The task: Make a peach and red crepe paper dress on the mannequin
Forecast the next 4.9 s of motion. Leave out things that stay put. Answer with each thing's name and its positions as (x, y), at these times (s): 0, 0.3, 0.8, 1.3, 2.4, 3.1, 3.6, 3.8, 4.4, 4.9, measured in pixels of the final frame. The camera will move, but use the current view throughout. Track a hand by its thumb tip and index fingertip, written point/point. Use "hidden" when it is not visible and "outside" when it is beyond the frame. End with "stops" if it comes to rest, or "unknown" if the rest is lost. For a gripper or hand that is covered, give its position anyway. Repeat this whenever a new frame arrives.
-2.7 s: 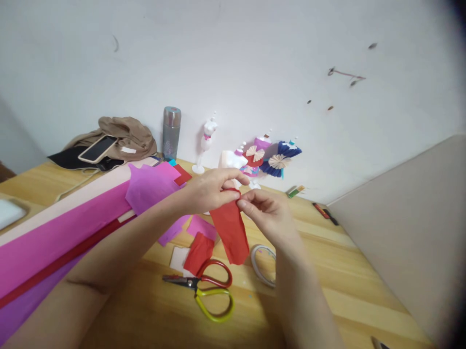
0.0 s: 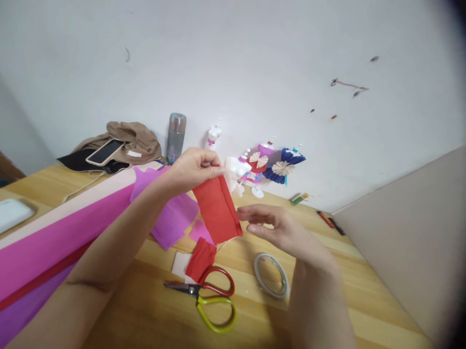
red crepe paper strip: (218, 208) (227, 239) (246, 211) (262, 217) (257, 236) (240, 210) (258, 221) (244, 230) (248, 210) (244, 190)
left hand: (224, 171)/(216, 178) (245, 205)/(245, 207) (234, 172)/(221, 185) (257, 208)/(245, 216) (265, 204)/(266, 194) (232, 178)/(224, 184) (233, 205)/(231, 202) (229, 218)/(223, 226) (225, 198)/(216, 201) (222, 190)/(221, 195)
right hand: (242, 226)/(235, 217) (236, 209)/(238, 216) (260, 194)/(265, 203) (277, 193)/(282, 200) (254, 211)/(261, 220) (255, 209)/(255, 210) (260, 215)/(264, 226) (259, 218)/(257, 224) (272, 194)/(276, 196) (257, 169)/(257, 167)

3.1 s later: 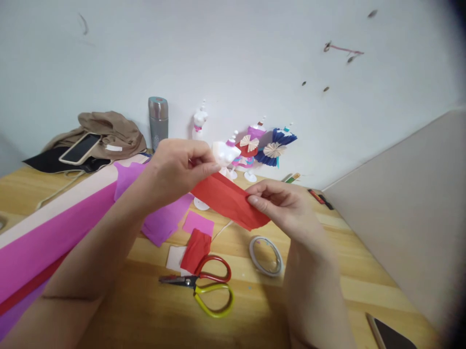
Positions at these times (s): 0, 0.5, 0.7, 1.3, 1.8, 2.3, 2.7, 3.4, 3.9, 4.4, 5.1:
red crepe paper strip: (229, 201) (248, 210) (235, 221) (238, 199) (233, 178) (233, 179) (230, 180) (224, 179) (223, 179) (226, 176) (226, 171)
mini mannequin in peach paper: (221, 159) (221, 159) (221, 159) (221, 159) (221, 159) (221, 159) (221, 159) (221, 159) (205, 159) stops
left hand: (217, 166)/(209, 174) (221, 197)/(219, 192) (219, 210)/(212, 219) (213, 188)/(204, 193) (211, 181)/(210, 186) (213, 181)/(224, 178) (214, 182)/(212, 188) (212, 144)/(217, 148) (218, 160)/(219, 160) (223, 174)/(224, 159) (223, 174)/(226, 164)
right hand: (245, 197)/(246, 198) (251, 203)/(255, 215) (249, 207)/(248, 213) (262, 180)/(266, 182) (245, 153)/(246, 152) (242, 154)/(243, 156) (242, 155)/(242, 156) (236, 160)/(235, 160) (233, 163)/(231, 162) (235, 157)/(234, 157) (237, 147)/(239, 150)

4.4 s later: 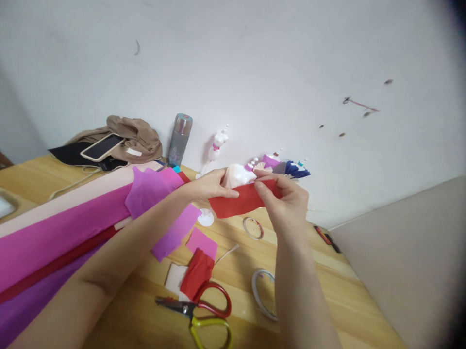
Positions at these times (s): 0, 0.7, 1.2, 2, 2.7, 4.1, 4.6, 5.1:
right hand: (256, 183)/(255, 183) (259, 173)/(260, 177) (258, 168)/(265, 177) (262, 166)/(266, 172) (249, 166)/(253, 173) unknown

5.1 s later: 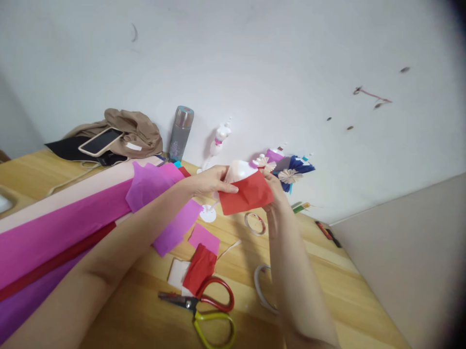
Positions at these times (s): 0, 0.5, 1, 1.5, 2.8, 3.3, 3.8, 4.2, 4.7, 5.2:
left hand: (241, 193)/(243, 182) (243, 192)/(245, 183) (242, 191)/(245, 181) (244, 192)/(244, 181) (245, 195)/(246, 184) (245, 193)/(248, 183) (246, 190)/(244, 183) (247, 192)/(248, 179) (249, 185)/(249, 173) (249, 172)/(240, 140)
right hand: (258, 168)/(255, 173) (258, 191)/(263, 177) (267, 195)/(259, 180) (248, 203)/(255, 188) (253, 171)/(251, 177) (246, 169)/(240, 172) (265, 177)/(256, 171) (255, 174)/(257, 163) (252, 172)/(253, 161) (252, 171)/(251, 161)

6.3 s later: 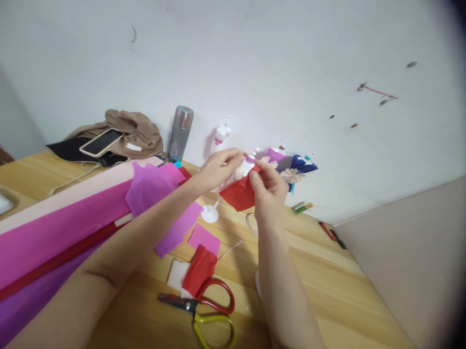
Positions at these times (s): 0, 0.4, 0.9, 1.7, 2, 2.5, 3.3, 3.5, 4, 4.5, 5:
red crepe paper strip: (240, 194) (240, 193) (239, 192) (247, 184) (243, 188) (245, 189) (245, 192) (245, 192) (243, 191) (248, 189) (246, 185)
left hand: (244, 156)/(248, 162) (242, 158)/(251, 156) (245, 159)/(248, 158) (244, 183)/(251, 155) (242, 183)/(248, 153) (244, 187)/(253, 157) (248, 187)/(250, 165) (248, 187)/(251, 165) (247, 186)/(252, 159) (246, 185)/(250, 158) (246, 180)/(246, 156)
right hand: (251, 171)/(251, 161) (252, 171)/(251, 162) (253, 172)/(254, 159) (236, 185)/(256, 157) (248, 184)/(258, 159) (256, 176)/(258, 170) (270, 173)/(252, 173) (264, 175)/(253, 177) (256, 175)/(249, 180) (273, 170)/(255, 179) (269, 174)/(267, 183)

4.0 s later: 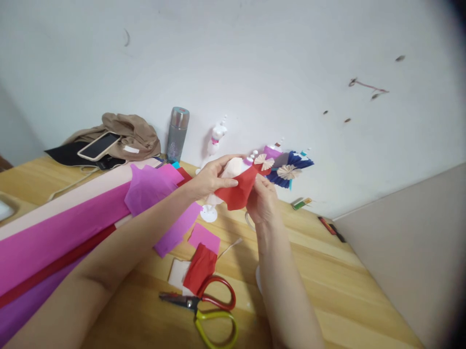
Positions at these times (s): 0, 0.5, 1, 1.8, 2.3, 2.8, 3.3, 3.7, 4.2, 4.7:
red crepe paper strip: (240, 189) (245, 187) (243, 183) (247, 194) (250, 195) (250, 195) (244, 183) (242, 181) (241, 180) (239, 179)
mini mannequin in peach paper: (226, 177) (226, 182) (225, 178) (232, 187) (233, 188) (234, 187) (227, 180) stops
left hand: (243, 183)/(247, 156) (242, 182)/(246, 156) (242, 177)/(242, 154) (251, 187)/(250, 163) (255, 191)/(255, 166) (254, 189)/(255, 164) (247, 178)/(242, 155) (245, 175)/(240, 154) (244, 173)/(239, 152) (242, 172)/(236, 151)
right hand: (251, 172)/(245, 178) (268, 167)/(251, 176) (264, 171)/(262, 180) (254, 170)/(252, 177) (248, 177)/(248, 178) (248, 179)/(247, 179) (261, 181)/(253, 176) (251, 184)/(248, 178) (255, 180)/(249, 181) (252, 177)/(249, 179)

